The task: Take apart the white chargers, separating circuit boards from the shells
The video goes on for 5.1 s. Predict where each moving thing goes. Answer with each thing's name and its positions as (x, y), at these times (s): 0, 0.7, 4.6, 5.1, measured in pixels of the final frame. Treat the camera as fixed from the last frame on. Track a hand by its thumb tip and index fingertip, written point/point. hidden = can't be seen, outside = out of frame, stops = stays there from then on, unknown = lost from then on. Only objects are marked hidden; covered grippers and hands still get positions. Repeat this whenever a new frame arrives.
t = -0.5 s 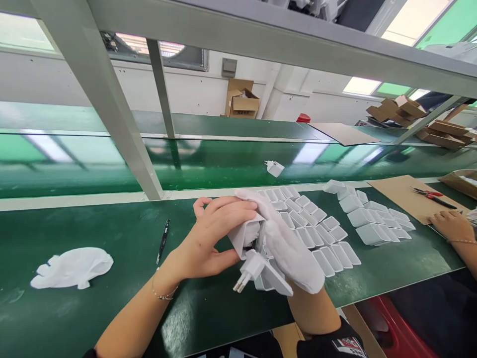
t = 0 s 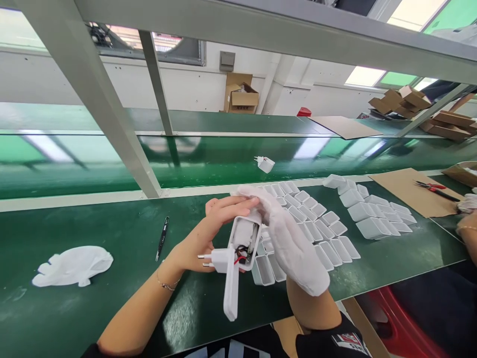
white charger with opened shell: (238, 251) (212, 197) hidden hidden
left hand: (247, 278)/(252, 213) (198, 194)/(222, 185) unknown
right hand: (270, 218)/(246, 189) (287, 200)/(257, 184) (239, 225)/(243, 223) (240, 229)/(243, 224)

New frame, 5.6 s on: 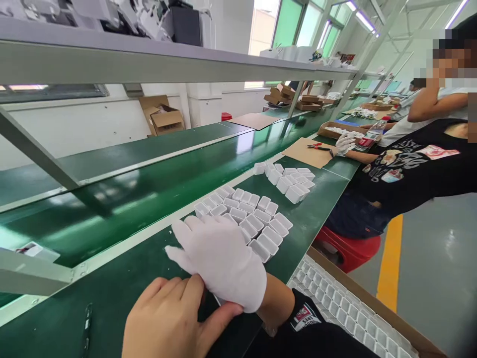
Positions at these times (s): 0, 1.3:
left hand: (236, 298)/(197, 306) (188, 281)/(195, 267)
right hand: (169, 244)/(185, 242) (182, 240)/(183, 246)

